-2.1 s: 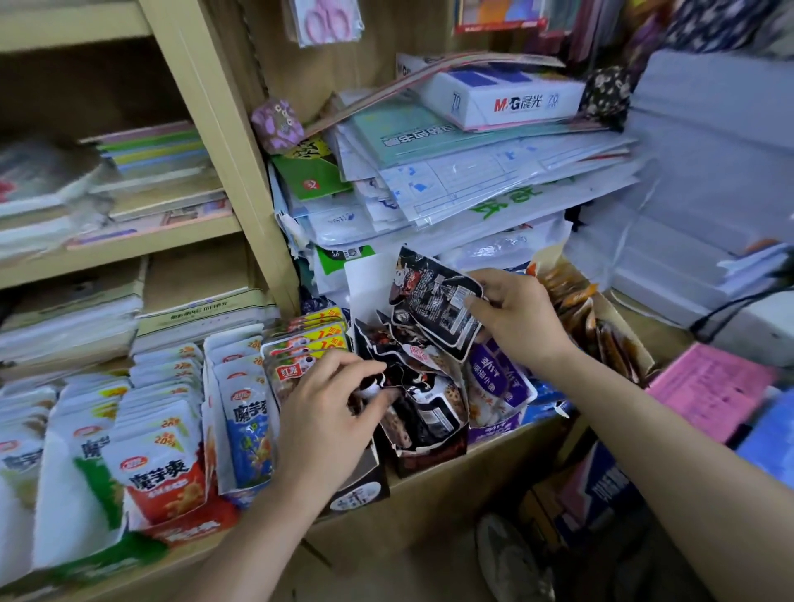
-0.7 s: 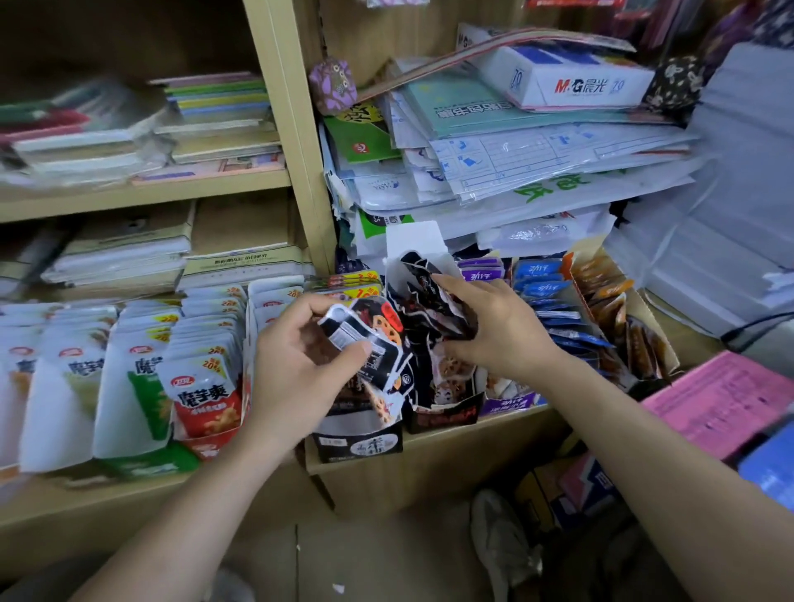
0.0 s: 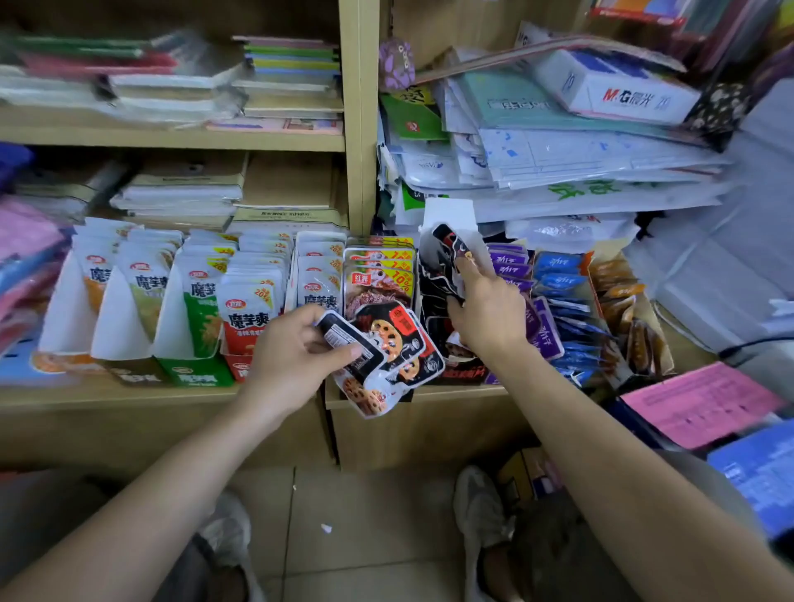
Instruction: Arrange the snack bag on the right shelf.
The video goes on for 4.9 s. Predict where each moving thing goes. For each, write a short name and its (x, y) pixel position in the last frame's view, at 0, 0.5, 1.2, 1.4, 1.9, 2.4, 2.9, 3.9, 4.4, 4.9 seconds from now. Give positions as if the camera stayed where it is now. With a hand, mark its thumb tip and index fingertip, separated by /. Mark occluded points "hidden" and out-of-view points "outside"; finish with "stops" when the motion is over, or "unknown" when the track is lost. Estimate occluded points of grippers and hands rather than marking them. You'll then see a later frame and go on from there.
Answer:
bunch of black lotus-root snack packets: (447, 263) (491, 257) (402, 523) (385, 533) (389, 549) (409, 549) (409, 549) hidden hidden hidden
small bunch of black lotus-root snack packets: (380, 354) (384, 356) (337, 549) (340, 554) (327, 554) (323, 555) (323, 555) hidden hidden hidden
stack of black snack packets with red labels: hidden (453, 333) (453, 333) (453, 333) (453, 333) (453, 333) (451, 313) (450, 281) (453, 272) (453, 273)
left hand: (356, 352)/(345, 331) (370, 356)/(360, 329) (352, 541)/(343, 516) (350, 542)/(336, 532) (321, 585)/(336, 539) (408, 441)/(405, 438) (443, 374)/(440, 361) (443, 297)/(446, 272) (446, 260)/(434, 250) (444, 262)/(433, 254)
right hand: (457, 293)/(462, 264) (518, 268)/(521, 287) (418, 520)/(415, 516) (391, 537)/(398, 538) (400, 587)/(401, 540) (423, 399)/(429, 406) (452, 325)/(455, 281) (472, 269)/(472, 250) (446, 341)/(445, 310) (458, 332)/(453, 302)

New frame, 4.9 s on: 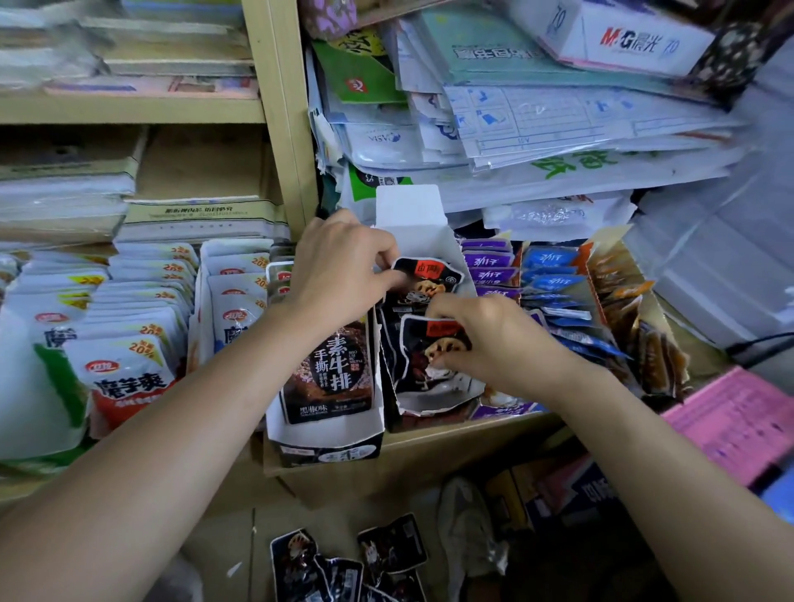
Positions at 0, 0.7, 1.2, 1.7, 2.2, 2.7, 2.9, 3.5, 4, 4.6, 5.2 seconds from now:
black lotus-root snack packet: hidden hidden hidden hidden hidden hidden hidden (422, 373) (417, 388) (422, 392) (419, 385)
left hand: (409, 272)/(394, 262) (391, 261)/(391, 234) (394, 274)/(403, 248) (411, 275)/(397, 272) (407, 282)/(392, 280) (409, 289)/(408, 269) (421, 308)/(414, 264) (409, 295)/(391, 294) (390, 310)/(374, 304) (381, 301)/(370, 309) (382, 297)/(371, 309)
right hand: (433, 367)/(425, 327) (484, 280)/(500, 278) (428, 297)/(423, 285) (420, 380)/(422, 334) (413, 390)/(415, 344) (435, 302)/(444, 318) (438, 283)/(436, 290) (424, 385)/(403, 327) (430, 387)/(377, 369) (428, 371)/(378, 370) (410, 404)/(397, 381)

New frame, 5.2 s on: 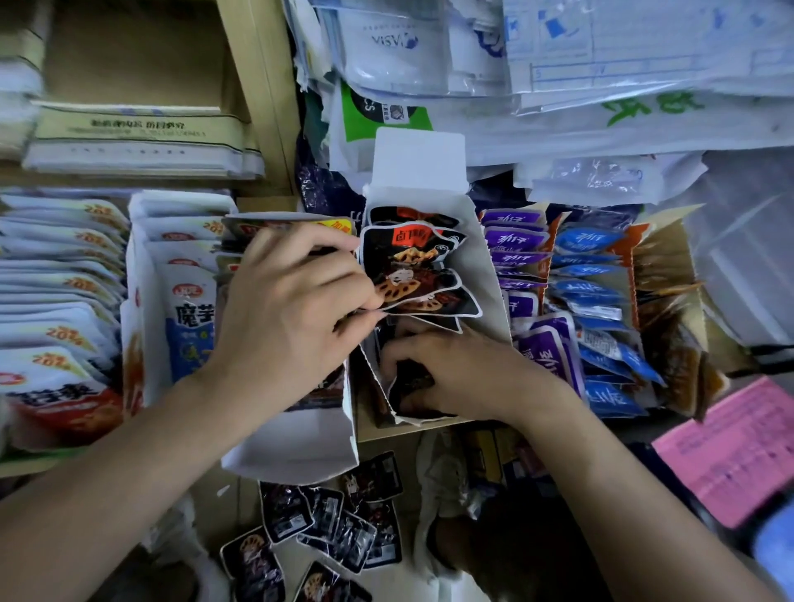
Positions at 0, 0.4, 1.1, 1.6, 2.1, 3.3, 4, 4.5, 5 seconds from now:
stack of black snack packets with red labels: (413, 263) (418, 262) (428, 245) stops
black lotus-root snack packet: (412, 385) (442, 381) (485, 349) (517, 336) (553, 348) (582, 380) (600, 364) (592, 397) (555, 395)
black lotus-root snack packet: hidden (401, 345) (401, 345) (401, 345) (419, 346) (394, 333) (411, 351) (410, 357) (413, 342)
left hand: (376, 291)/(360, 306) (381, 293)/(364, 299) (468, 350)/(427, 296) (437, 311)/(418, 249) (451, 387)/(460, 349) (401, 381)/(428, 344) (420, 347)/(453, 330) (416, 349)/(423, 338) (421, 313)/(409, 311)
right hand: (400, 405)/(387, 379) (437, 365)/(439, 364) (488, 290)/(454, 283) (458, 304)/(468, 283) (460, 303)/(472, 281) (465, 309)/(474, 292) (464, 305)/(478, 291) (467, 302)/(476, 300) (443, 348)/(454, 282)

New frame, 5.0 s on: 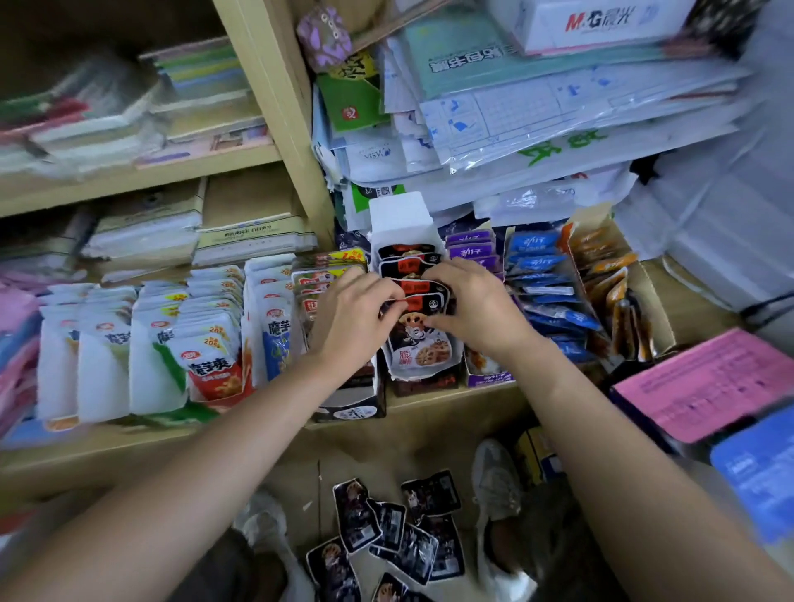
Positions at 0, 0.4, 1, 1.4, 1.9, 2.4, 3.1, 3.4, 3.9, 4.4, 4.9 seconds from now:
stack of black snack packets with red labels: (408, 263) (408, 263) (408, 263) (413, 287) (415, 275) stops
black lotus-root snack packet: (418, 289) (380, 304) (380, 304) hidden hidden hidden hidden hidden hidden hidden hidden
black lotus-root snack packet: (419, 335) (413, 326) (407, 362) (412, 359) (415, 356) (415, 339) (412, 342) (411, 348) stops
black lotus-root snack packet: hidden hidden hidden hidden hidden hidden (412, 555) (412, 555) (412, 555) (422, 509) (386, 508)
black and white lotus-root snack packet: hidden hidden hidden hidden hidden hidden (417, 513) (417, 513) (429, 490) (432, 496) (395, 506)
left hand: (406, 301)/(398, 301) (417, 373)/(410, 373) (391, 337)/(381, 291) (401, 307)/(402, 301) (404, 293)/(402, 295) (386, 302)/(390, 291) (386, 486)/(391, 468) (424, 526)/(425, 501) (427, 558)/(426, 479) (418, 510)/(411, 512) (377, 486)/(377, 473)
right hand: (424, 323)/(424, 279) (418, 307)/(433, 271) (430, 343)/(429, 312) (432, 341)/(433, 321) (437, 334)/(434, 321) (430, 308)/(431, 296) (424, 319)/(427, 308) (421, 330)/(427, 316) (423, 330)/(428, 318) (422, 331)/(427, 320) (424, 330)/(427, 313)

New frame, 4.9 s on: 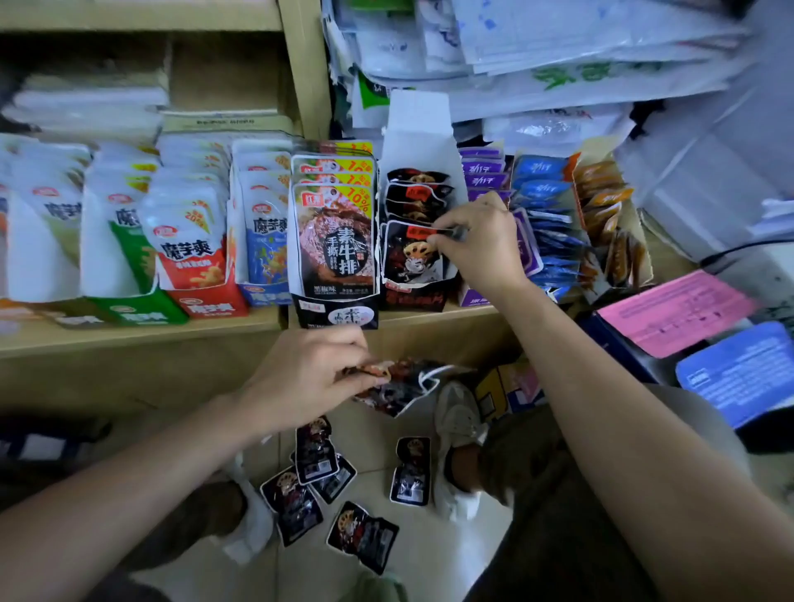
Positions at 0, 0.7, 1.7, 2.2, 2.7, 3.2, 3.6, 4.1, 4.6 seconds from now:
black lotus-root snack packet: (395, 392) (395, 209) (415, 217) (426, 196) (425, 205) (429, 196) (440, 169) (507, 131) (494, 171)
black and white lotus-root snack packet: (419, 375) (385, 130) (417, 156) (415, 145) (414, 150) (379, 92) (411, 225) (421, 243) (418, 244)
left hand: (385, 372)/(377, 369) (376, 180)/(326, 220) (402, 195)/(363, 223) (349, 161)/(354, 180) (391, 170)/(405, 127) (345, 106)/(346, 91) (387, 215)/(399, 183) (420, 230)/(412, 197) (398, 211)/(401, 193)
right hand: (430, 237)/(434, 221) (434, 234)/(433, 222) (429, 240)/(442, 229) (442, 223)/(462, 224) (440, 227)/(458, 225) (442, 220)/(460, 212) (449, 210)/(472, 215) (524, 168)/(527, 162) (547, 179)/(543, 169)

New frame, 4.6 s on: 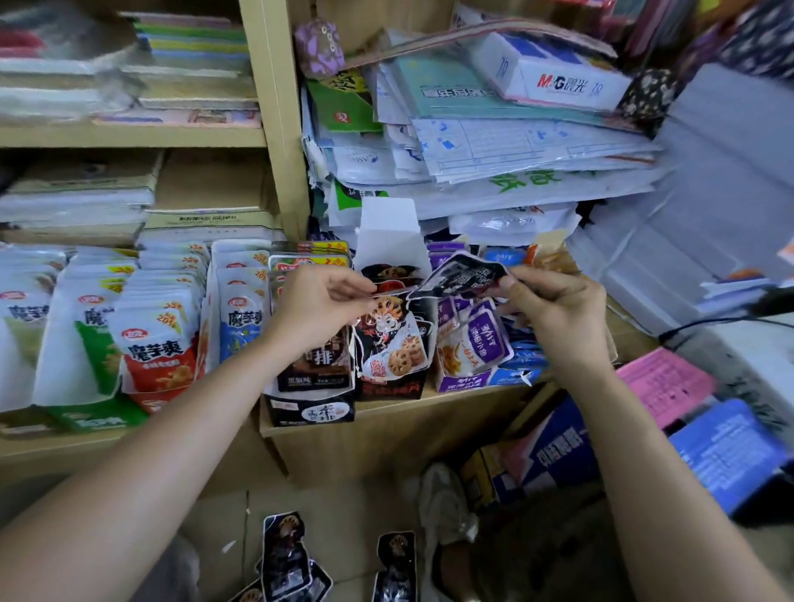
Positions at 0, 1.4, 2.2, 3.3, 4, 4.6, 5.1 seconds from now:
black lotus-root snack packet: (459, 276) (427, 292) (391, 358) (392, 336) (392, 332) (392, 338) (390, 339)
black and white lotus-root snack packet: (392, 338) (384, 338) (391, 343) (393, 308) hidden hidden hidden
left hand: (372, 306)/(375, 289) (355, 277)/(365, 269) (388, 350)/(392, 339) (379, 324)/(379, 316) (379, 311)/(377, 277) (385, 334)/(387, 321) (349, 402)/(359, 384)
right hand: (508, 278)/(503, 269) (451, 310)/(452, 298) (450, 326)/(450, 313) (416, 309)/(414, 302) (398, 326)/(411, 283) (405, 349)/(410, 305) (411, 361)/(414, 342)

